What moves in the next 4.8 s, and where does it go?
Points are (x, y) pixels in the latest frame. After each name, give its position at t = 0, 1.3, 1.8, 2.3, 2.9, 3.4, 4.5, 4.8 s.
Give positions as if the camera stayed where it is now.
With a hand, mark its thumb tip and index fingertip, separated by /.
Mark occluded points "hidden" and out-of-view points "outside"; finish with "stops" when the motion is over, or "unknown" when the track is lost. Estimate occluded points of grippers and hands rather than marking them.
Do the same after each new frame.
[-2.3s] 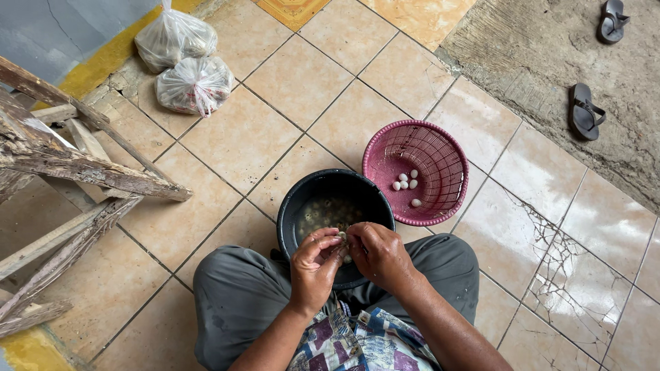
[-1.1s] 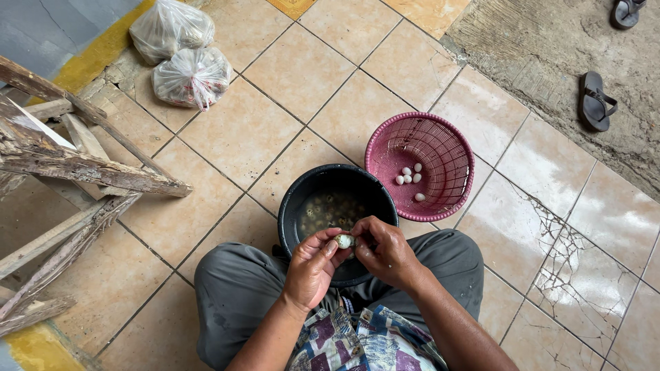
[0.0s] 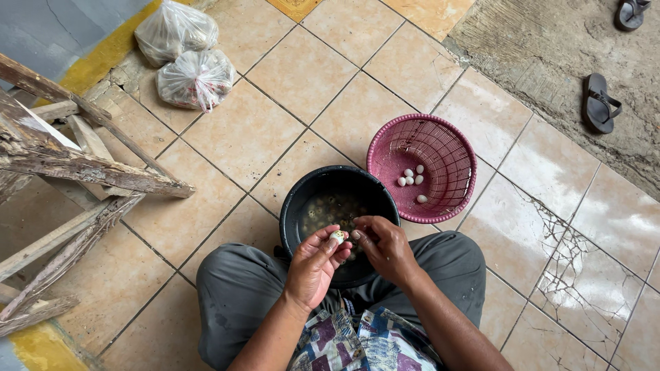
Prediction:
small quail egg: (337, 237) (336, 231) (342, 240) (347, 242) (343, 245) (338, 235) (353, 232) (336, 242)
right hand: (356, 234)/(356, 221) (359, 234)/(356, 225) (352, 242)/(347, 232) (354, 237)/(357, 231) (366, 227)/(359, 222) (352, 241)/(349, 234) (359, 233)/(359, 227) (352, 232)/(353, 227)

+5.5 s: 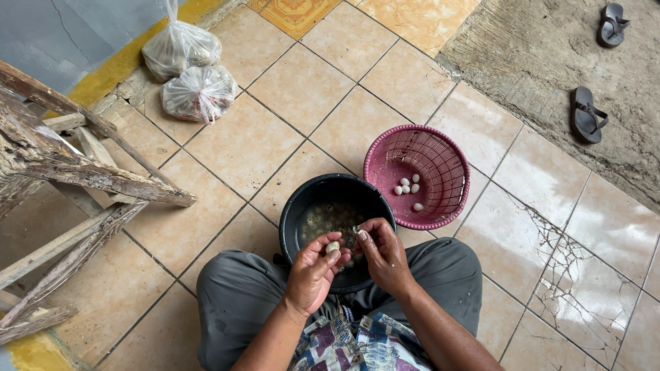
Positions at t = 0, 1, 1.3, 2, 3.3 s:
small quail egg: (332, 247) (341, 252) (345, 249) (347, 249) (338, 247)
left hand: (334, 249)/(339, 233) (348, 259)/(343, 235) (344, 254)/(346, 236) (348, 256)/(347, 239) (342, 254)/(335, 234)
right hand: (361, 233)/(361, 231) (349, 251)/(347, 242) (358, 243)/(355, 238) (360, 241)/(356, 239) (345, 243)/(336, 237)

